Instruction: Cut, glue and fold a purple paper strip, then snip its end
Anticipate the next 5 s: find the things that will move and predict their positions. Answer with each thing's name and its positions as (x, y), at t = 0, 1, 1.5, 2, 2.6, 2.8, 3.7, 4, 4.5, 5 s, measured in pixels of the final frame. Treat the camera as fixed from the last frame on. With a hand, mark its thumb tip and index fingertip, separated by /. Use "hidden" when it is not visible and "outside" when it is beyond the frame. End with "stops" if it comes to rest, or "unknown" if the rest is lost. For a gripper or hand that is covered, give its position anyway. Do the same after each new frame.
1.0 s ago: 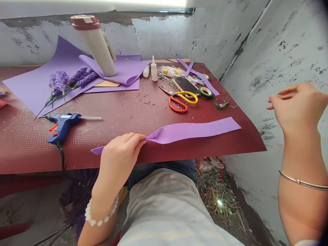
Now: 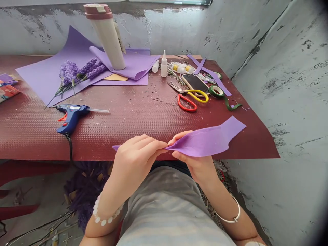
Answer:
long purple paper strip: (183, 144) (182, 145) (182, 142) (182, 144) (184, 144) (184, 145) (183, 145) (182, 147) (182, 144) (176, 149)
left hand: (165, 146)/(167, 149) (163, 146)/(167, 148) (165, 144)/(164, 145) (170, 145)/(171, 144) (165, 139)/(171, 143) (168, 141)/(173, 146) (175, 145)/(174, 147) (173, 146)/(175, 150) (169, 148)/(171, 145) (162, 150)/(171, 151)
right hand: (169, 153)/(175, 139) (189, 138)/(181, 133) (194, 137)/(187, 134) (192, 139)/(185, 135) (174, 159)/(177, 133) (171, 153)/(173, 138) (177, 146)/(181, 146) (178, 149)/(184, 150) (185, 144)/(192, 145) (178, 155)/(182, 155)

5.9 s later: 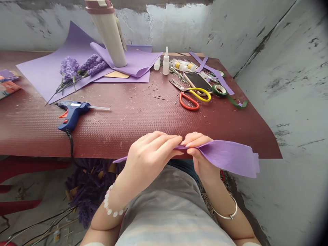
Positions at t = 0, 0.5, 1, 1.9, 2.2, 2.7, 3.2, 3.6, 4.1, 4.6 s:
long purple paper strip: (180, 148) (176, 147) (177, 147) (183, 146) (174, 143) (172, 142) (175, 144) (175, 146) (176, 149) (180, 147)
left hand: (178, 148)/(179, 142) (163, 145)/(162, 152) (173, 145)/(173, 149) (181, 148)/(177, 152) (172, 142)/(171, 147) (167, 140)/(167, 144) (178, 146)/(173, 145) (175, 145)/(174, 148) (178, 151)/(174, 152) (180, 148)/(179, 149)
right hand: (186, 148)/(189, 148) (177, 151)/(180, 150) (178, 144)/(180, 148) unknown

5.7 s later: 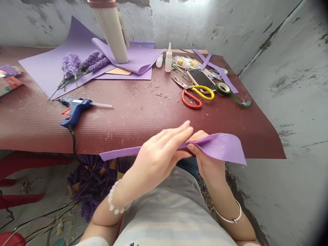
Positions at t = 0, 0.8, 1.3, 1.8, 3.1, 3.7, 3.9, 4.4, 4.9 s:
long purple paper strip: (180, 146) (179, 147) (186, 149) (182, 147) (182, 142) (183, 140) (184, 140) (192, 143) (186, 147)
left hand: (182, 146)/(193, 131) (173, 143)/(176, 150) (189, 150)/(186, 153) (180, 146)/(178, 150) (181, 142)/(181, 143) (179, 141)/(183, 137) (185, 143)/(185, 140) (190, 143)/(189, 147) (183, 146)/(182, 151)
right hand: (186, 142)/(188, 143) (198, 144)/(203, 146) (192, 153)/(196, 153) (199, 141)/(204, 143) (206, 136)/(214, 164) (212, 138)/(203, 135) (211, 139)/(201, 137) (185, 152)/(187, 135) (196, 141)/(195, 143)

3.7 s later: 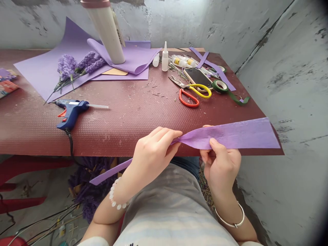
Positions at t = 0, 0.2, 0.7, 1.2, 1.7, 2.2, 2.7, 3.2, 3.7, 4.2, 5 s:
long purple paper strip: (180, 139) (181, 140) (189, 142) (183, 146) (171, 150) (167, 152) (158, 150) (154, 152) (156, 154) (175, 151) (168, 152)
left hand: (177, 141)/(180, 137) (182, 142)/(182, 139) (187, 142)/(186, 146) (180, 145)/(180, 150) (187, 147)/(185, 149) (181, 148)/(180, 151) (173, 145)/(172, 150) (170, 148)/(170, 154) (175, 154)/(174, 152) (193, 150)/(187, 155) (185, 150)/(187, 155)
right hand: (210, 137)/(200, 134) (209, 137)/(199, 136) (183, 152)/(184, 134) (193, 140)/(193, 142) (189, 139)/(192, 141) (196, 136)/(200, 138) (203, 135)/(206, 132) (204, 136)/(208, 141) (206, 134)/(208, 142) (199, 139)/(200, 147) (204, 138)/(203, 146)

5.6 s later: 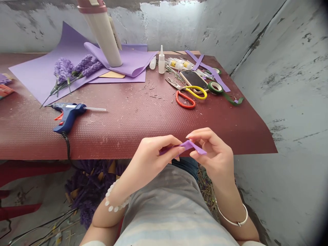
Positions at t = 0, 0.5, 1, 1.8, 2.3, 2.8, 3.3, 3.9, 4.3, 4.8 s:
long purple paper strip: (164, 152) (179, 140) (179, 140) (178, 154) (189, 137) (206, 133) (206, 136) (204, 127) (191, 128) (191, 136)
left hand: (185, 148)/(183, 155) (181, 143)/(179, 149) (180, 143)/(178, 149) (181, 162)/(179, 154) (158, 153)/(157, 156) (169, 139)/(167, 143) (170, 138)/(167, 141) (150, 134)/(147, 141) (144, 127)/(139, 122) (181, 132)/(180, 137)
right hand: (187, 150)/(189, 140) (200, 145)/(197, 131) (201, 135)/(208, 137) (236, 117)/(231, 121) (265, 105)/(257, 112) (190, 140)/(192, 116) (186, 134)/(188, 134) (220, 118)/(220, 120) (225, 118)/(223, 118) (210, 138)/(207, 119)

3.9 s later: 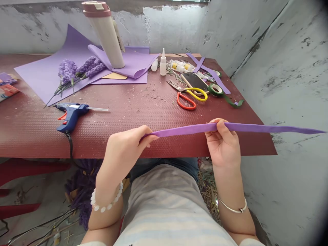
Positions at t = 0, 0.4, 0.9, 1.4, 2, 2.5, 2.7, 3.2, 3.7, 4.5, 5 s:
long purple paper strip: (205, 128) (192, 129) (192, 137) (181, 134) (186, 140) (172, 138) (146, 138) (147, 139) stops
left hand: (152, 135)/(148, 141) (145, 128)/(140, 122) (182, 133)/(181, 138) (172, 131)/(172, 135) (185, 140)/(181, 142) (168, 138)/(168, 141) (186, 148)/(182, 141) (183, 146)/(180, 150) (182, 146)/(180, 151) (180, 148)/(175, 158) (181, 149)/(181, 151)
right hand: (220, 120)/(220, 121) (226, 119)/(223, 120) (211, 138)/(207, 121) (219, 125)/(222, 127) (189, 135)/(192, 134) (200, 132)/(203, 131) (188, 139)/(190, 137) (188, 143)/(193, 128) (187, 144)/(187, 145) (190, 139)/(190, 144) (180, 146)/(182, 148)

